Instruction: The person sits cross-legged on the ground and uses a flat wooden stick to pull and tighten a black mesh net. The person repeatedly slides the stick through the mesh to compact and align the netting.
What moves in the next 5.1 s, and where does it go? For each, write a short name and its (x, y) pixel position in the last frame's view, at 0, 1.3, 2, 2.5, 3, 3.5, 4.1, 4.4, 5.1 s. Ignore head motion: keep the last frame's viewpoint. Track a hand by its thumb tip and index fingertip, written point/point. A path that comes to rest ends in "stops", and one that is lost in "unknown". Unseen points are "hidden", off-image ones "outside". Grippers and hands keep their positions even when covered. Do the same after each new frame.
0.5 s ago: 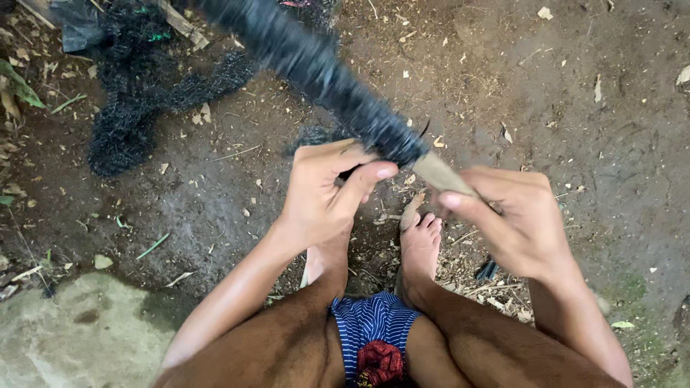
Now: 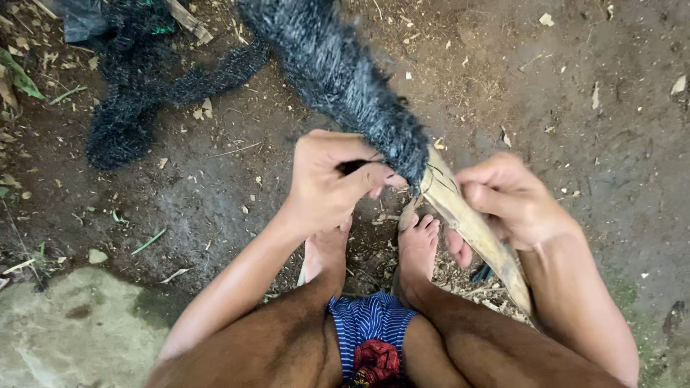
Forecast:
flat wooden stick wrapped in black netting: (401, 149) (394, 148) (380, 114) (381, 125) (391, 123) (409, 142) (403, 120) (431, 109) (411, 116)
long black mesh net strip: (205, 84) (204, 80) (199, 79) (203, 79) (199, 81) (214, 78) (218, 79) (229, 76) (221, 78)
left hand: (397, 168)/(390, 173) (389, 170)/(398, 186) (374, 137)/(374, 152) (377, 144)/(387, 153) (375, 142)/(378, 167) (394, 152)/(390, 156) (384, 142)/(378, 155) (354, 150)/(364, 167) (366, 159)/(353, 172)
right hand: (469, 190)/(436, 206) (476, 202)/(470, 244) (432, 210)/(451, 166) (449, 180)/(456, 159) (473, 201)/(458, 203) (481, 219)/(460, 234) (460, 193)/(442, 193) (478, 184)/(460, 176) (454, 191)/(464, 147)

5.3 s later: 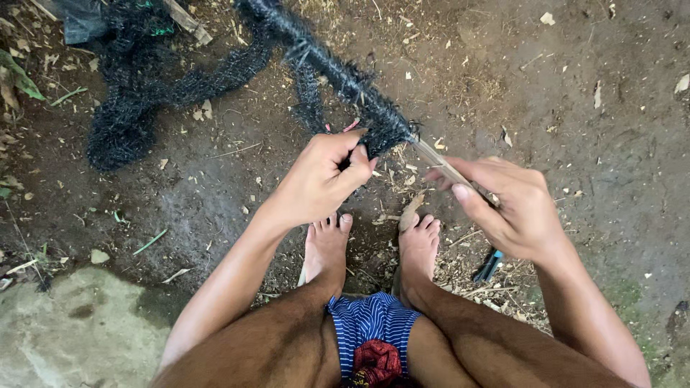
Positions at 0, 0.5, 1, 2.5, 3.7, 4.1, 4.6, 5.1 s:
flat wooden stick wrapped in black netting: (397, 127) (389, 133) (390, 146) (412, 150) (409, 160) (414, 160) (383, 172) (376, 152)
long black mesh net strip: (221, 80) (207, 86) (192, 91) (246, 176) (247, 176) (246, 174) (247, 170) (245, 166)
left hand: (368, 157)/(353, 168) (377, 171)/(356, 178) (377, 185)/(361, 188) (399, 186)/(393, 195) (408, 190)/(410, 209) (410, 193)/(405, 207) (427, 225)/(435, 193) (406, 184)/(393, 177)
right hand: (458, 187)/(445, 164) (466, 192)/(433, 193) (438, 180)/(452, 128) (425, 192)/(445, 145) (432, 192)/(434, 167) (457, 189)/(439, 195) (471, 199)/(448, 237) (434, 198)/(437, 161)

